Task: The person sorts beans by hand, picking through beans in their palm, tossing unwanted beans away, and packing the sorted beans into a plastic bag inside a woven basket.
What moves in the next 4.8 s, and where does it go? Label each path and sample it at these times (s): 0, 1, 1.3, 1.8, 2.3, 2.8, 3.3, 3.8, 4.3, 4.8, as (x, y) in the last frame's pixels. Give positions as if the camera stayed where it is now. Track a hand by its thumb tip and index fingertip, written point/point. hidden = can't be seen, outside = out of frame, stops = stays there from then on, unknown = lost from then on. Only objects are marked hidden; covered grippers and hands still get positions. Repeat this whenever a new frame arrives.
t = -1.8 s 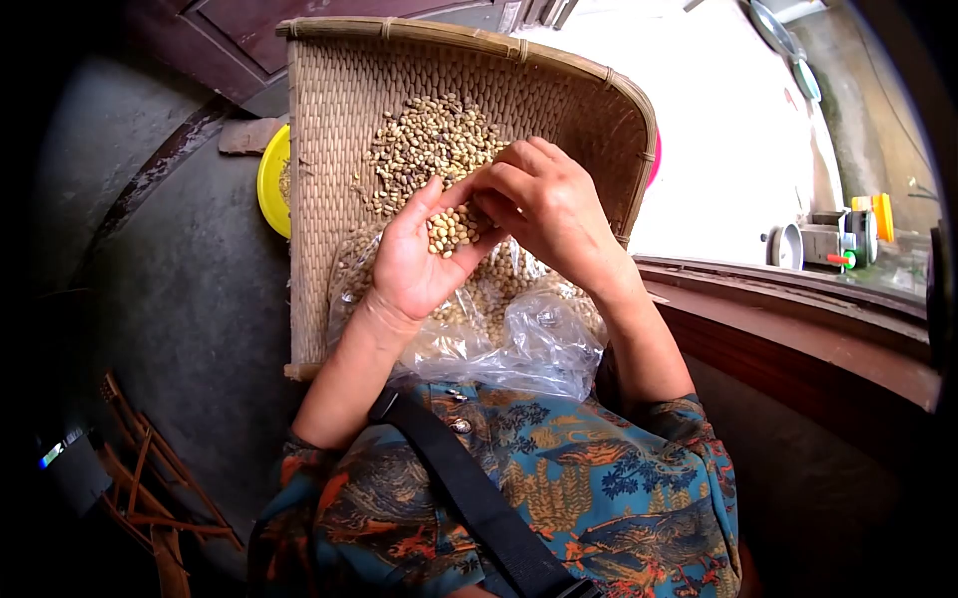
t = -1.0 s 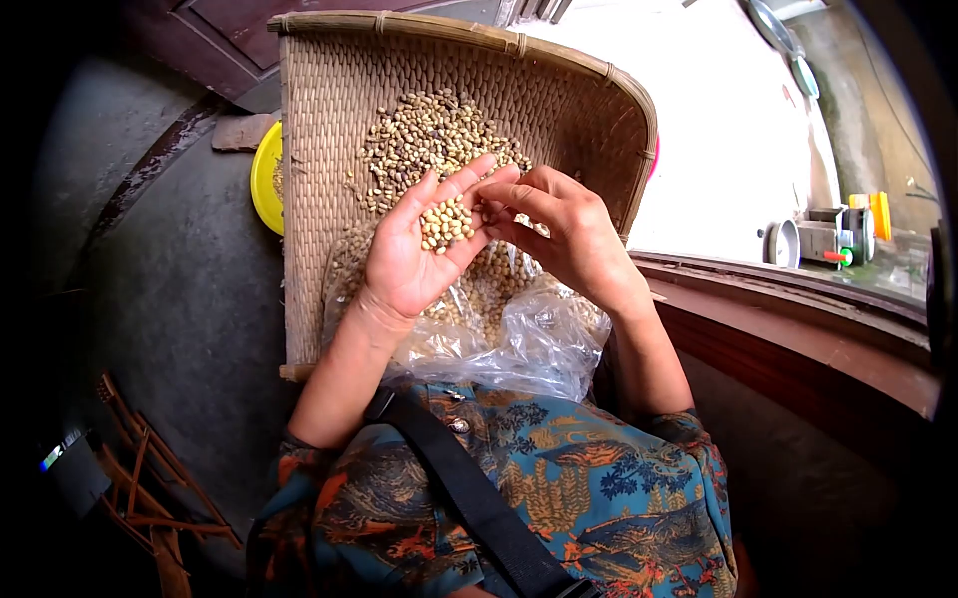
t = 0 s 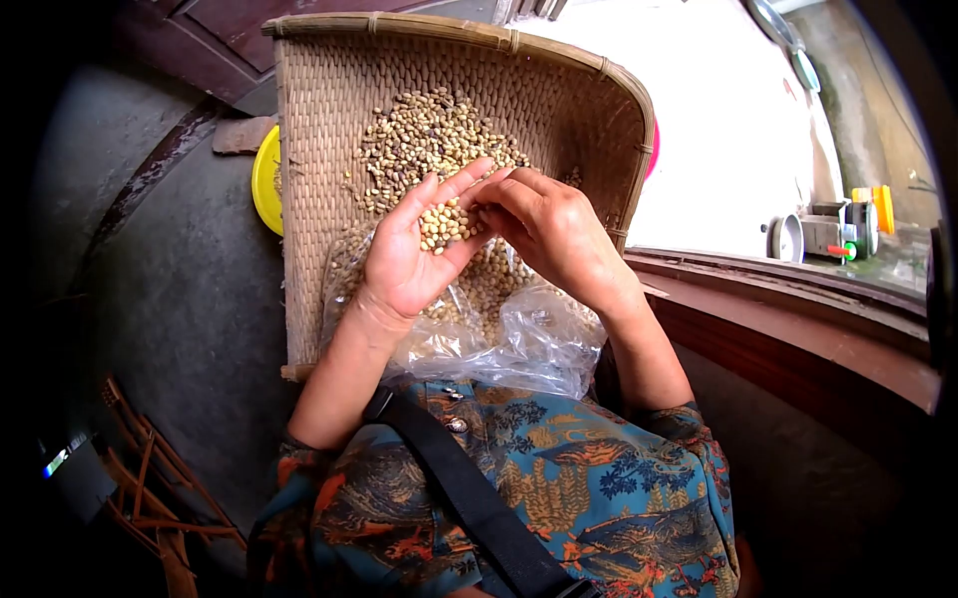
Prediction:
handful of beans: (446, 224) (408, 223) (401, 220) (384, 224) (402, 230) (414, 230) (445, 222) (461, 234) (461, 226) (399, 211)
left hand: (429, 174)/(485, 166) (397, 182)/(439, 161) (389, 180)/(432, 159) (363, 189)/(404, 162) (377, 185)/(432, 158) (395, 180)/(450, 161) (431, 172)/(487, 157) (460, 180)/(505, 165) (445, 184)/(490, 168) (381, 176)/(417, 148)
right hand: (493, 223)/(489, 204) (668, 166)/(673, 143) (597, 193)/(600, 180) (521, 221)/(519, 208) (464, 226)/(465, 204) (462, 232)/(462, 212) (487, 248)/(488, 230) (491, 235)/(489, 212) (530, 194)/(508, 195) (726, 168)/(674, 128)

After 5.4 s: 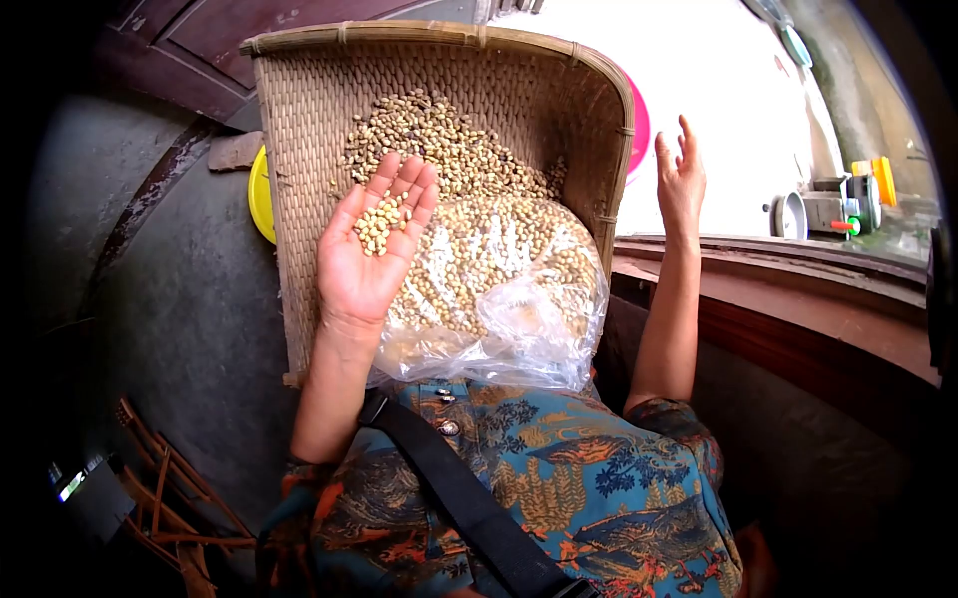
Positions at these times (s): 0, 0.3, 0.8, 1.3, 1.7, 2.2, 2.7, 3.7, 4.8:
handful of beans: (380, 223) (401, 221) (431, 242) (414, 234) (400, 240) (411, 231) (426, 232) (434, 226) (438, 231)
small pinch of beans: hidden hidden hidden (437, 203) (456, 203) (652, 140) hidden hidden hidden
left hand: (359, 188)/(395, 157) (367, 176)/(428, 151) (415, 198)/(462, 183) (397, 196)/(438, 175) (378, 195)/(418, 173) (383, 187)/(435, 161) (392, 184)/(457, 163) (401, 184)/(458, 164) (408, 187)/(467, 169)
right hand: (660, 132)/(682, 117) (587, 172)/(591, 143) (442, 247)/(437, 213) (444, 203)/(430, 201) (501, 143)/(413, 169) (704, 129)/(641, 102) (515, 216)/(511, 192) (657, 113)/(668, 92) (504, 239)/(515, 222)

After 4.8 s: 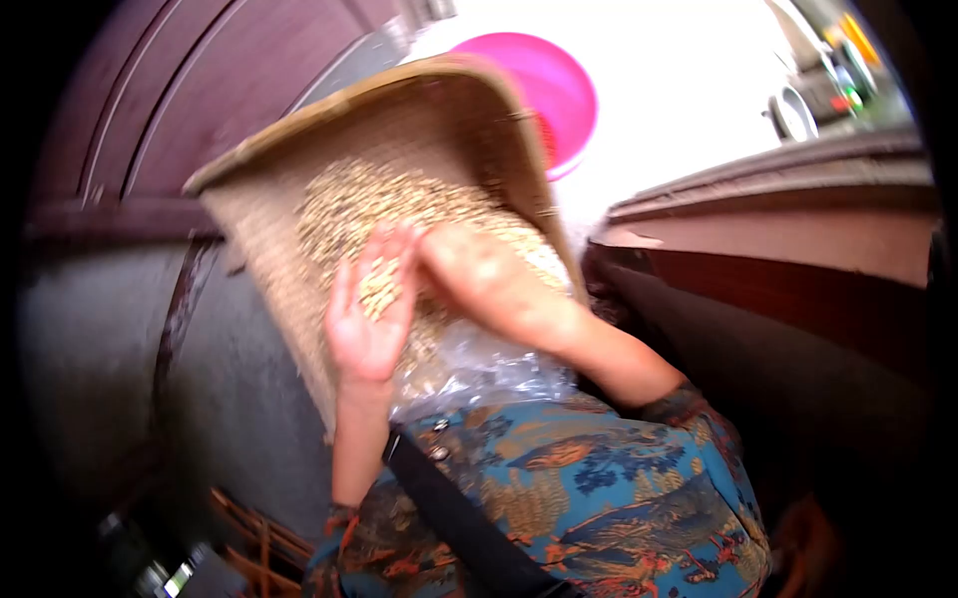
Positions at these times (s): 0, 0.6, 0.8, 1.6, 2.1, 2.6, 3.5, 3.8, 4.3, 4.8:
handful of beans: (379, 287) (356, 301) (358, 303) (383, 291) (384, 283) (379, 289) (384, 289) (394, 295) (383, 292) (369, 305)
left hand: (340, 261)/(383, 224) (309, 273)/(355, 231) (315, 272)/(361, 234) (347, 254)/(395, 223) (343, 248)/(395, 216) (339, 252)/(391, 221) (344, 251)/(394, 221) (362, 256)/(404, 232) (358, 261)/(375, 254) (342, 268)/(361, 256)
right hand: (430, 275)/(428, 260) (397, 265)/(372, 249) (378, 293)/(350, 271) (423, 215)/(428, 206) (416, 256)/(389, 235) (501, 120)/(488, 119) (405, 283)/(394, 269) (403, 302)/(381, 282) (375, 266)/(363, 267) (401, 226)/(353, 249)

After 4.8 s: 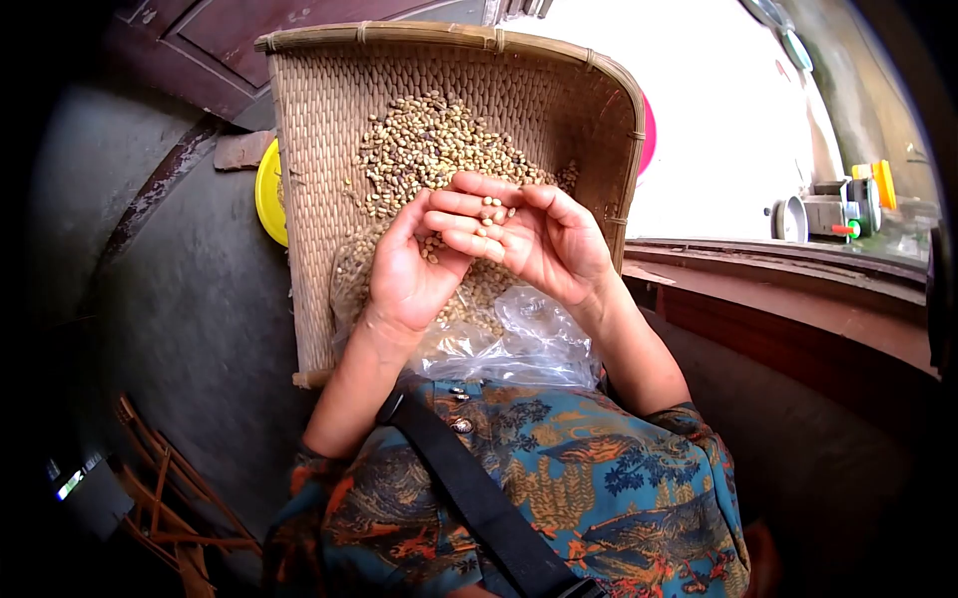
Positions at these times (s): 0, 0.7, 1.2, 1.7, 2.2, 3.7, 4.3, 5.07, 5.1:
handful of beans: (433, 245) (444, 241) (428, 236) (438, 229) (438, 235) (465, 250) (459, 238) (459, 249) (459, 250)
small pinch of beans: (493, 214) (544, 194) hidden hidden hidden hidden hidden hidden hidden
left hand: (416, 195)/(449, 191) (421, 202)/(458, 191) (407, 195)/(452, 177) (402, 177)/(473, 161) (404, 181)/(474, 169) (434, 197)/(496, 197) (435, 183)/(502, 178) (426, 181)/(506, 177) (426, 181)/(505, 178)
right hand: (527, 179)/(457, 180) (562, 202)/(513, 156) (696, 127)/(696, 85) (503, 227)/(496, 211) (522, 183)/(532, 174) (490, 241)/(484, 225) (679, 127)/(678, 113) (474, 257)/(464, 231) (473, 256)/(462, 231)

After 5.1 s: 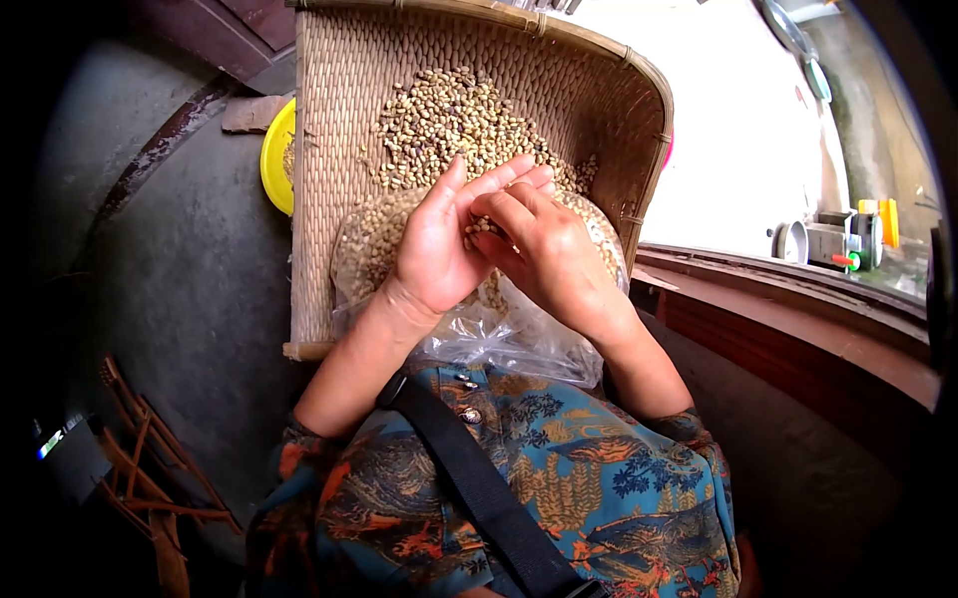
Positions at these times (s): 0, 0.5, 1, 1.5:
handful of beans: (477, 229) (472, 225) (474, 210) (458, 224)
left hand: (452, 154)/(532, 161) (452, 161)/(523, 161) (456, 166)/(511, 158) (451, 164)/(507, 151)
right hand: (492, 237)/(485, 209) (493, 227)/(488, 210) (546, 174)/(520, 172) (550, 161)/(490, 172)

